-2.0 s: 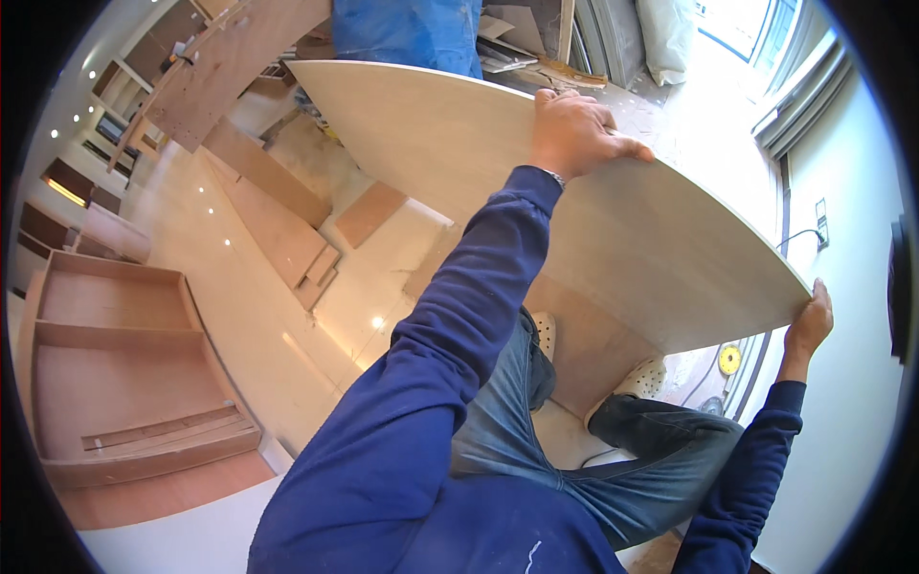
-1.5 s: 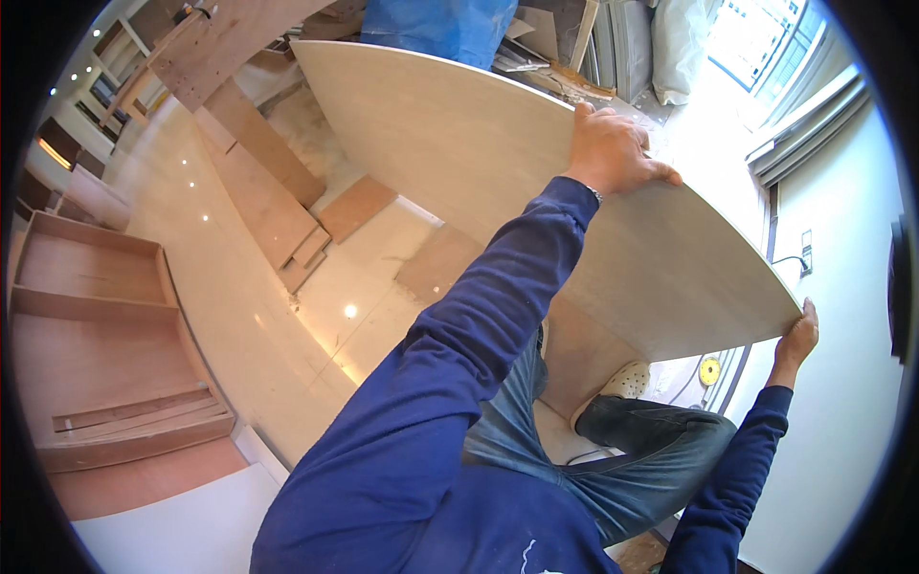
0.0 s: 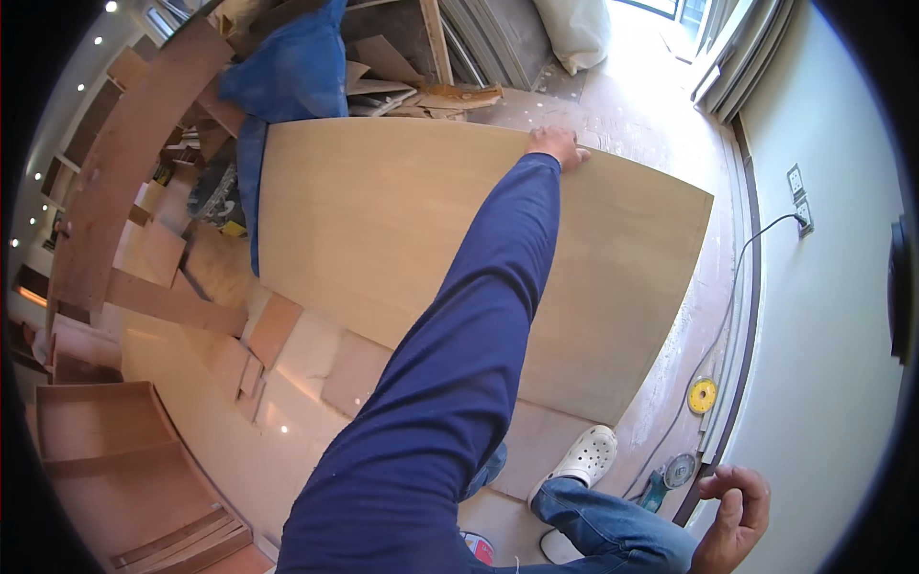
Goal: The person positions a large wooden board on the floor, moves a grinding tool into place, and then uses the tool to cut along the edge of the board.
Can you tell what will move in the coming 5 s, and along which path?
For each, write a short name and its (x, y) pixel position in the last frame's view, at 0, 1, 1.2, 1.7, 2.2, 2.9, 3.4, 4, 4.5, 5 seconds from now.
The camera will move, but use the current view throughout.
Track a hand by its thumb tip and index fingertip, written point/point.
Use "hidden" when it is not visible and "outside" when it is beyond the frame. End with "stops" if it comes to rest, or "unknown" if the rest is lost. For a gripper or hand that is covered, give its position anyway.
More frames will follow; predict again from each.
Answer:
large beige board: (467, 251) (490, 270) (489, 276) (458, 262) (458, 262) (458, 262) (457, 265) (445, 268) (447, 272) (430, 271)
left hand: (589, 156)/(571, 142) (569, 188)/(559, 173) (570, 193)/(561, 173) (522, 291)/(528, 271) (393, 436)/(386, 434) (374, 372)/(377, 375) (342, 309)/(347, 316) (340, 310)/(347, 323) (343, 319)/(349, 332) (319, 319)/(322, 332)
right hand: (735, 491)/(734, 469) (736, 417)/(730, 413) (746, 422)/(738, 417) (750, 440)/(744, 421) (716, 524)/(713, 502) (738, 474)/(734, 459) (726, 454)/(721, 450) (709, 449)/(706, 446) (706, 449)/(705, 445) (704, 443)/(701, 440)

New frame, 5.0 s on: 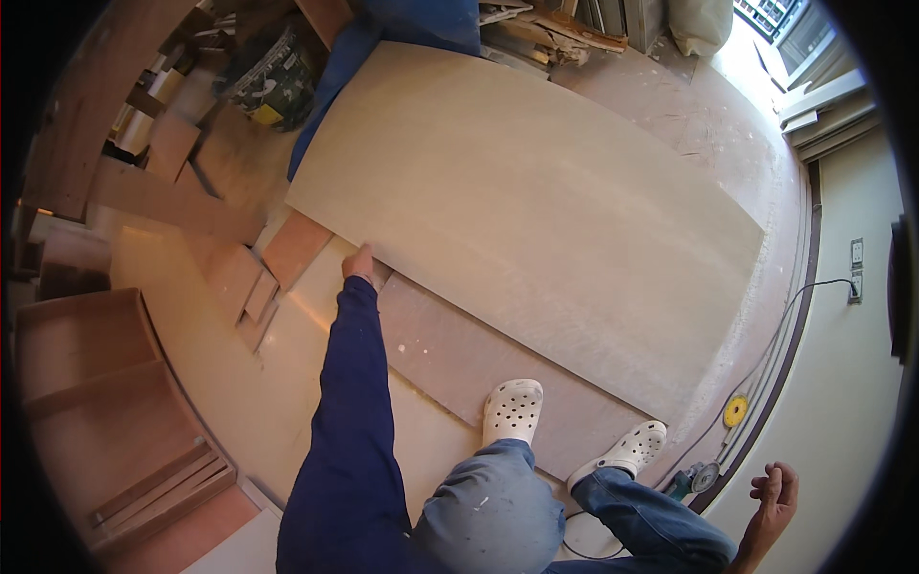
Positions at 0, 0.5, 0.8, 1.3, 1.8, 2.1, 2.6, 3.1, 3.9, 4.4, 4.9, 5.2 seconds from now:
large beige board: (526, 215) (533, 214) (529, 216) (524, 222) (560, 237) stops
left hand: (371, 240)/(371, 256) (386, 243)/(387, 255) (387, 249)/(388, 263) (386, 256)/(389, 268) (372, 280)/(375, 285) (400, 360)/(401, 359) (460, 350)/(461, 337) (447, 329)/(484, 358) (449, 400)/(476, 406) (496, 281)/(505, 260) (618, 322)/(596, 287) (606, 292)/(583, 267)
right hand: (778, 472)/(773, 467) (774, 463)/(769, 460) (772, 459)/(768, 457) (771, 461)/(766, 458) (762, 474)/(762, 468) (695, 505)/(704, 486) (595, 554)/(610, 520) (667, 541)/(686, 510) (736, 527)/(750, 493) (756, 440)/(757, 414) (785, 450)/(780, 426) (780, 459)/(774, 432)

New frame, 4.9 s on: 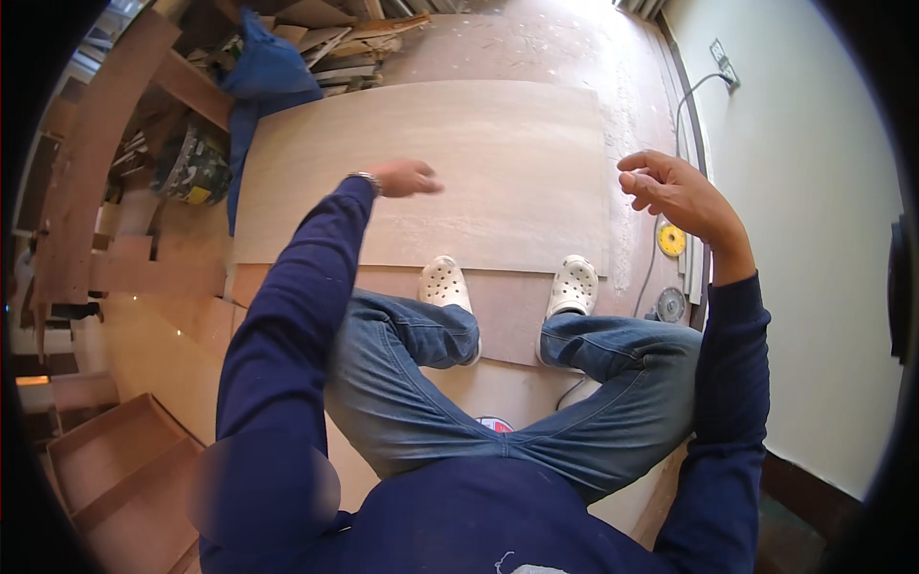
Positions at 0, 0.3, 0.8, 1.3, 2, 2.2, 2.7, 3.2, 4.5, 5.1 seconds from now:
left hand: (445, 190)/(432, 182) (426, 176)/(415, 175) (417, 176)/(406, 175) (414, 175)/(404, 174) (413, 176)/(403, 176) (411, 176)/(402, 176) (412, 180)/(403, 178) (414, 181)/(404, 178) (413, 178)/(403, 176) (405, 172)/(392, 172)
right hand: (623, 176)/(624, 175) (618, 183)/(620, 182) (610, 183)/(615, 184) (608, 186)/(614, 182) (611, 185)/(615, 184) (609, 186)/(613, 184) (608, 190)/(609, 187) (608, 190)/(610, 186) (612, 189)/(614, 184) (673, 163)/(667, 158)

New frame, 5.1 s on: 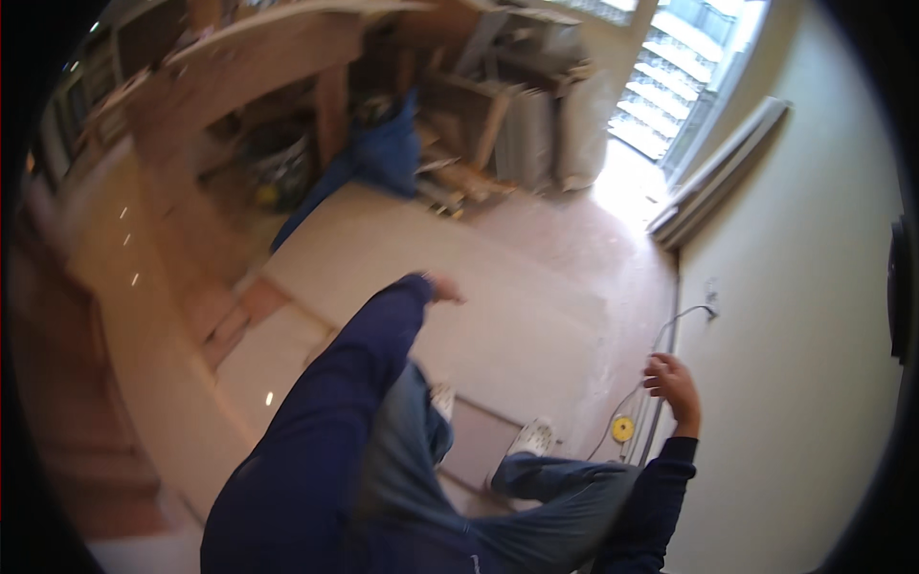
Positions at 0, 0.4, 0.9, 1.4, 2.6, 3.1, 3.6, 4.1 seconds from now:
teal corded angle grinder: (624, 480) (624, 480) (624, 480) (624, 480) (624, 480) (624, 480) (624, 480) (599, 509)
left hand: (478, 311)/(464, 306) (511, 346)/(506, 334) (534, 506)/(545, 491) (539, 511)/(552, 497) (625, 511)/(614, 527) (640, 474)/(632, 491) (616, 367)/(633, 373) (525, 364)/(534, 355)
right hand: (662, 366)/(659, 364) (667, 395)/(663, 394) (675, 449)/(650, 459) (680, 468)/(655, 479) (628, 429)/(611, 434) (628, 437)/(611, 440) (621, 443)/(608, 445) (583, 505)/(590, 512)

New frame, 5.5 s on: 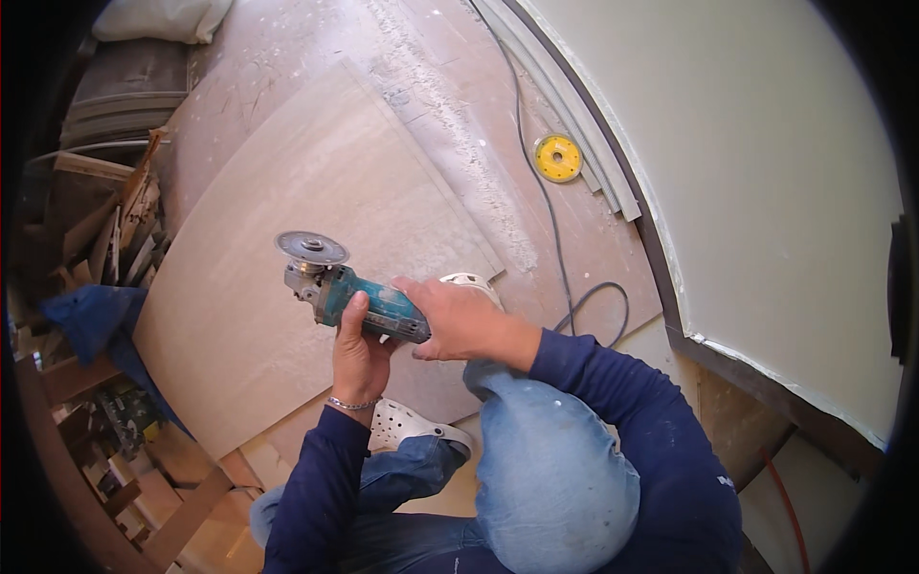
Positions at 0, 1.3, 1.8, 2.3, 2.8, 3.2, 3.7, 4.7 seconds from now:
teal corded angle grinder: (356, 298) (323, 167) (322, 136) (330, 88) stops
left hand: (360, 296)/(374, 286) (376, 259)/(335, 225) (377, 296)/(341, 249) (380, 326)/(348, 270) (381, 323)/(347, 269) unknown
right hand: (417, 344)/(402, 283) (335, 223)/(343, 206) (342, 187)/(357, 161) (342, 129)/(360, 110) stops

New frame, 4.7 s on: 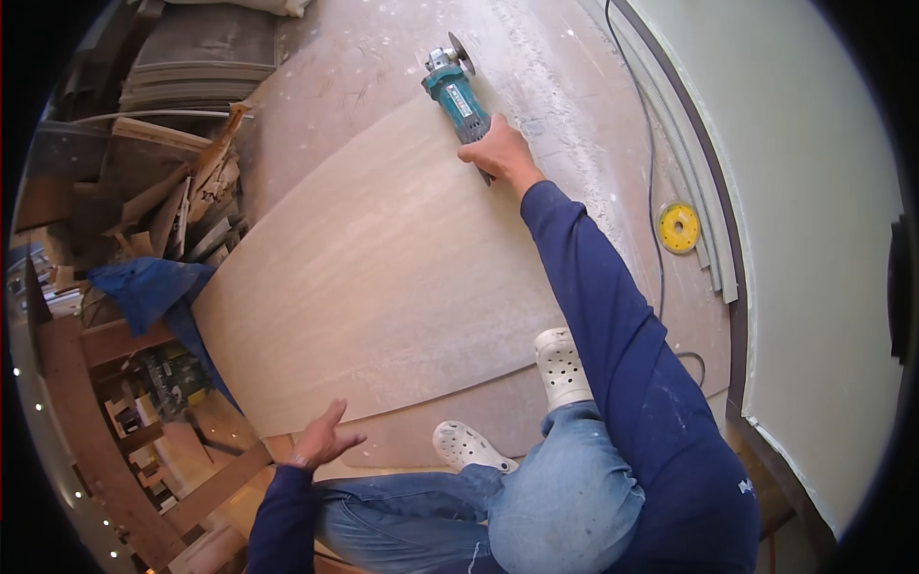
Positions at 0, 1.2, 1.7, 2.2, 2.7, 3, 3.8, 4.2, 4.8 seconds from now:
teal corded angle grinder: (459, 103) (460, 108) (462, 107) (459, 103) (469, 118) (468, 115) (472, 123) (469, 117) (475, 127)
left hand: (361, 439)/(338, 402) (327, 516)/(312, 498) (329, 518)/(313, 499) stops
right hand: (467, 152)/(490, 131) (471, 159)/(493, 137) (471, 157)/(493, 139) (467, 152)/(488, 133) (478, 172)/(501, 150) (476, 167)/(499, 147) (483, 174)/(504, 153) (479, 170)/(501, 150) (487, 179)/(507, 158)

